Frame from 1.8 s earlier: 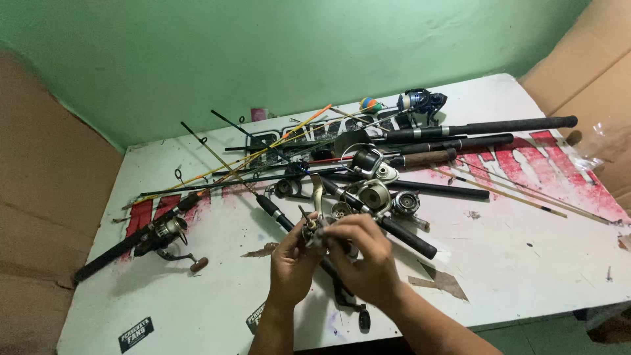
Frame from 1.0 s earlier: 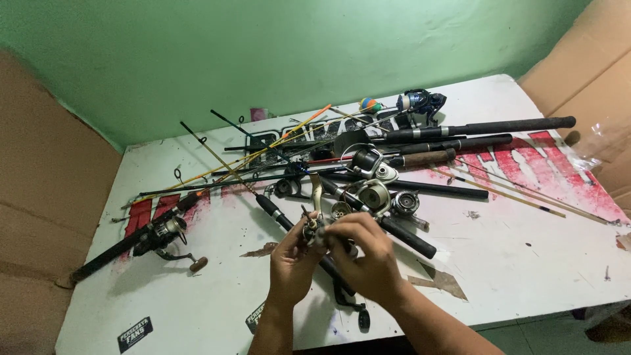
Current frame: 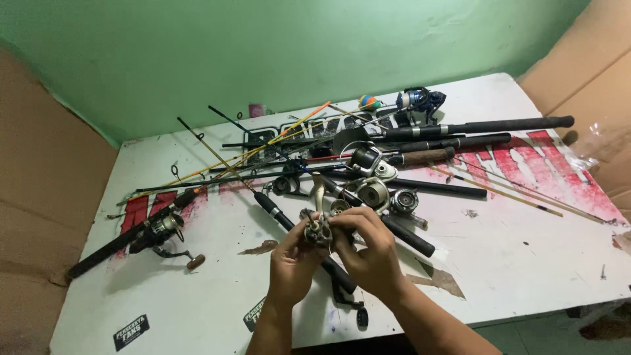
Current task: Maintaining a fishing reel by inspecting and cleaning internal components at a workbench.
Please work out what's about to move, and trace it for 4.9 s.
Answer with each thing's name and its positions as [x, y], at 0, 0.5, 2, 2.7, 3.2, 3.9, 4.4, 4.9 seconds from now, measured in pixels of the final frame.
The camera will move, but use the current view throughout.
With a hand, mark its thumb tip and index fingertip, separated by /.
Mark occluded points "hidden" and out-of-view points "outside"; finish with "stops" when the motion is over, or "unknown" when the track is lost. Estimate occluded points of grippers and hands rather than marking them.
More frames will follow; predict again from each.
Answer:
silver spinning reel body: [317, 228] [321, 229] [327, 225] [326, 222] [328, 218] [334, 220] [323, 222] [318, 225]
left hand: [327, 250]/[318, 216] [330, 252]/[320, 216] [334, 249]/[331, 212] [333, 247]/[326, 212] [337, 244]/[332, 208] [340, 246]/[335, 208] [332, 246]/[324, 211] [330, 245]/[325, 213]
right hand: [335, 237]/[331, 221] [336, 235]/[334, 222] [349, 241]/[340, 222] [339, 246]/[331, 229] [344, 237]/[336, 223] [348, 229]/[341, 216] [339, 235]/[332, 222] [334, 235]/[330, 226]

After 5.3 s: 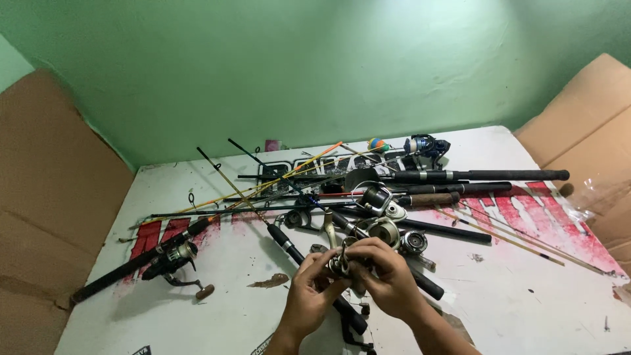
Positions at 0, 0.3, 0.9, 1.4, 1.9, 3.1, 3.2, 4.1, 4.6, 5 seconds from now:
silver spinning reel body: [337, 262] [337, 266] [337, 269] [334, 268] [335, 264] [331, 241] [329, 242] [325, 240] [324, 243] [323, 246]
small gray cleaning rag: [359, 277] [361, 278] [359, 281] [357, 275] [360, 277] [352, 253] [353, 258] [351, 258] [351, 258] [350, 265]
left hand: [350, 286]/[344, 251] [343, 288]/[342, 256] [344, 290]/[341, 261] [343, 289]/[337, 258] [348, 286]/[338, 254] [341, 260]/[331, 230] [338, 261]/[329, 229] [333, 257]/[327, 227] [332, 262]/[324, 228] [331, 262]/[323, 229]
right hand: [350, 270]/[345, 257] [351, 278]/[343, 265] [353, 272]/[350, 262] [349, 271]/[346, 259] [349, 270]/[348, 262] [353, 256]/[355, 241] [346, 261]/[348, 246] [341, 259]/[342, 248] [342, 260]/[340, 250] [340, 266]/[338, 255]

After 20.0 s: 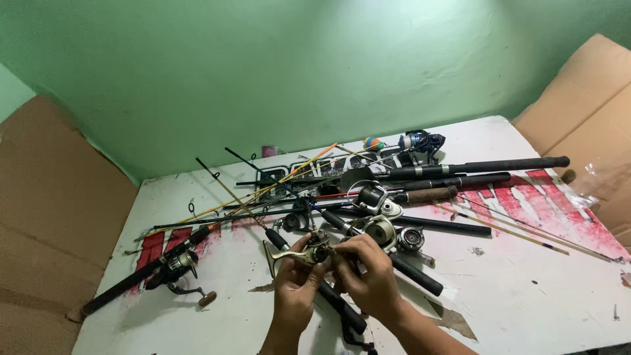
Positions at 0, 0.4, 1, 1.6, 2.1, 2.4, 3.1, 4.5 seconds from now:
silver spinning reel body: [313, 252] [309, 251] [312, 251] [311, 250] [315, 255] [316, 253] [317, 256] [321, 274]
left hand: [323, 268]/[310, 237] [318, 266]/[309, 234] [317, 263]/[309, 234] [313, 260]/[310, 235] [317, 265]/[315, 240] [318, 265]/[313, 238] [320, 265]/[316, 242] [336, 285]/[335, 257]
right hand: [335, 259]/[334, 250] [330, 266]/[329, 258] [334, 262]/[332, 251] [331, 268]/[330, 258] [346, 252]/[344, 244] [357, 253]/[350, 235] [348, 256]/[348, 241] [342, 257]/[344, 246]

